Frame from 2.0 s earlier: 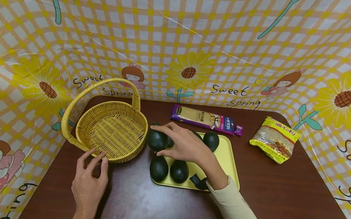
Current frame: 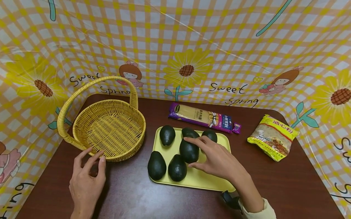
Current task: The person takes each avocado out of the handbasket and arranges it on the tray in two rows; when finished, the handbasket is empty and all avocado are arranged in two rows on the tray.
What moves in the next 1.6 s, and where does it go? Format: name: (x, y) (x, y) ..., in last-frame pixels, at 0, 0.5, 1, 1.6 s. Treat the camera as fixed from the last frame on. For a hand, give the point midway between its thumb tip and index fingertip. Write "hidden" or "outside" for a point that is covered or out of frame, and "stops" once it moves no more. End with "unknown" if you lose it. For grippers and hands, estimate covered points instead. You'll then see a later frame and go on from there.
dark green avocado: (189, 150) (192, 156) (194, 162) (196, 166)
right hand: (196, 151) (199, 157) (200, 163) (201, 168)

